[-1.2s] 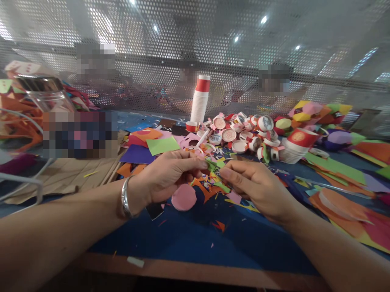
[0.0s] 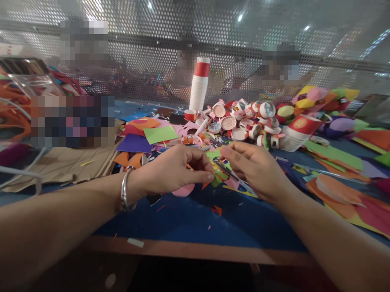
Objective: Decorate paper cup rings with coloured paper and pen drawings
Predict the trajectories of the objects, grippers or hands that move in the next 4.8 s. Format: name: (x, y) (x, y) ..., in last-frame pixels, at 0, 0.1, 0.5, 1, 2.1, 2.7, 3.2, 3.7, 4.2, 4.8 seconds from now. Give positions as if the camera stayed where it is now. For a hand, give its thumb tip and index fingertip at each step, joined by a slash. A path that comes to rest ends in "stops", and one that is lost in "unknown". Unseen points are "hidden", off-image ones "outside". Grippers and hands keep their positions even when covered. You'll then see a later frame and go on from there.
cup ring with pink paper disc and purple tabs: (183, 190) hidden hidden hidden (195, 155) (202, 154) (211, 146) (211, 142) (193, 120) (191, 120)
dark-handled scissors: (230, 173) (232, 174) (228, 169) (229, 158) (218, 178) hidden hidden hidden (229, 183) (229, 183)
small stack of green paper pieces: (216, 180) (217, 197) (207, 195) (199, 188) stops
left hand: (216, 178)/(212, 179) (217, 191)/(214, 192) (207, 191)/(202, 194) (201, 184)/(194, 185) (195, 173)/(199, 145) (207, 174)/(209, 141) (210, 164)/(209, 141) (217, 164)/(206, 136) (201, 137)/(189, 119) (198, 136)/(190, 119)
right hand: (219, 149)/(225, 163) (218, 150)/(224, 162) (214, 154)/(227, 166) (216, 155)/(228, 166) (219, 176)/(222, 172) (212, 157)/(217, 169) (218, 149)/(223, 163) (215, 151)/(221, 167) (252, 155)/(254, 162) (288, 168)/(294, 164)

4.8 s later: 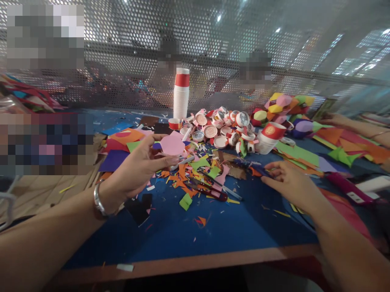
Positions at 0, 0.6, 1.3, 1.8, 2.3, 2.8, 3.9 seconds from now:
cup ring with pink paper disc and purple tabs: (172, 145) (171, 160) (170, 164) stops
blue hot glue gun: (259, 170) (279, 169) (248, 149) (222, 161) (224, 166) stops
left hand: (181, 157)/(173, 139) (177, 177)/(170, 152) (175, 181)/(170, 156) (179, 177)/(170, 158) stops
right hand: (262, 174)/(266, 170) (279, 165)/(282, 174) (243, 150)/(250, 161) (213, 176)/(216, 180) (215, 178)/(212, 180) (213, 178)/(204, 174) (213, 178)/(204, 170)

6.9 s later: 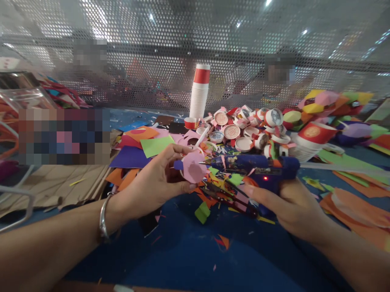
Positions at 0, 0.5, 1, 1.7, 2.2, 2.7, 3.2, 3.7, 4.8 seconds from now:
cup ring with pink paper disc and purple tabs: (194, 167) (196, 172) (196, 172) (196, 171) (194, 168) (199, 178) stops
left hand: (200, 184)/(194, 158) (199, 190)/(196, 162) (199, 191)/(197, 161) (198, 190)/(196, 162) (199, 188)/(193, 158) (202, 198)/(203, 168) stops
right hand: (245, 183)/(240, 188) (246, 180)/(239, 182) (248, 179)/(242, 183) (247, 179)/(239, 179) (247, 179)/(252, 191) (242, 184)/(229, 176) (244, 183)/(239, 183) (244, 182)/(244, 191) (244, 184)/(235, 184)

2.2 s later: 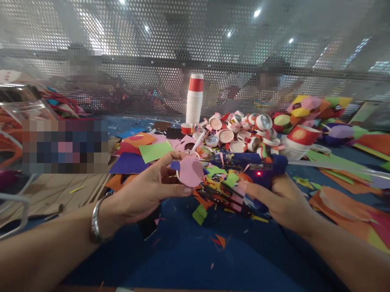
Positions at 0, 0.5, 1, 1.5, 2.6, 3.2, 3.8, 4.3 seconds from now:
cup ring with pink paper disc and purple tabs: (191, 171) (195, 181) (196, 182) (196, 182) (195, 181) (190, 174) (185, 174) (183, 171)
blue hot glue gun: (251, 165) (247, 171) (248, 172) (248, 171) (248, 173) (260, 169) (268, 167) (270, 185)
left hand: (196, 190)/(190, 162) (198, 199)/(199, 171) (199, 201)/(199, 172) (199, 201)/(199, 171) (199, 200)/(197, 171) (196, 183)/(190, 174) (190, 169)/(182, 174) (189, 165)/(188, 171)
right hand: (240, 180)/(245, 191) (235, 185)/(223, 178) (238, 184)/(233, 185) (237, 183)/(238, 192) (238, 185)/(229, 186) unknown

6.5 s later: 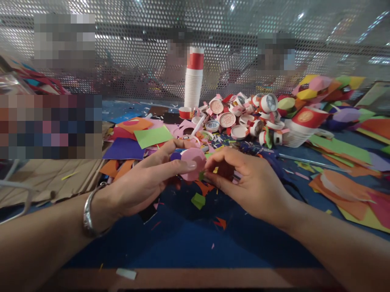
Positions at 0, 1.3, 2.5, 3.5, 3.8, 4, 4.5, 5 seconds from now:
cup ring with pink paper disc and purple tabs: (193, 163) (175, 145) (178, 148) (179, 149) (180, 150) (182, 152) (186, 163) (186, 166)
small green paper rectangle: (202, 175) (188, 152) (191, 156) (191, 157) (193, 157) (193, 158) (198, 159) (199, 160)
small green paper rectangle: hidden hidden hidden hidden hidden (199, 197) (201, 176) (197, 178)
left hand: (197, 161)/(196, 149) (180, 143)/(176, 138) (182, 145)/(178, 142) (182, 145)/(181, 141) (184, 145)/(181, 143) (182, 143)/(180, 145) (187, 157)/(186, 150) (191, 164)/(185, 154)
right hand: (207, 175)/(208, 174) (202, 196)/(201, 194) (205, 191)/(205, 193) (203, 199)/(198, 200) (203, 196)/(200, 202) (200, 192)/(198, 197) (202, 174)/(203, 177) (204, 178)/(200, 177)

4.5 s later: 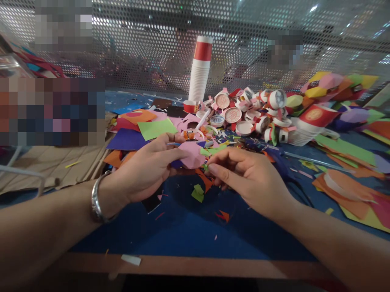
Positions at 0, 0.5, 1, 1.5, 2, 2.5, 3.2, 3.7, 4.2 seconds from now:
cup ring with pink paper disc and purple tabs: (191, 155) (192, 158) (191, 156) (188, 149) (186, 143) (183, 142) (183, 141) (185, 149) (186, 167)
small green paper rectangle: (204, 152) (205, 152) (205, 151) (202, 147) (199, 143) (197, 142) (196, 145) (194, 157) (188, 182)
small green paper rectangle: (207, 169) (202, 170) (202, 167) (193, 164) (191, 156) (186, 155) (182, 152) (178, 158) (172, 171)
small green paper rectangle: hidden hidden hidden hidden hidden hidden (204, 178) (210, 172) (216, 164)
left hand: (193, 149)/(191, 142) (197, 156)/(190, 146) (201, 163)/(192, 146) (196, 157)/(191, 140) (193, 151)/(188, 133) (192, 147)/(188, 133) (189, 146)/(189, 130) (193, 149)/(189, 136) (192, 155)/(197, 153)
right hand: (207, 167)/(208, 170) (210, 170)/(205, 170) (211, 171)/(205, 165) (215, 169)/(211, 169) (210, 180)/(207, 182) (204, 190)/(200, 191) (209, 175)/(211, 181) (213, 164)/(216, 173) (218, 156)/(222, 167)

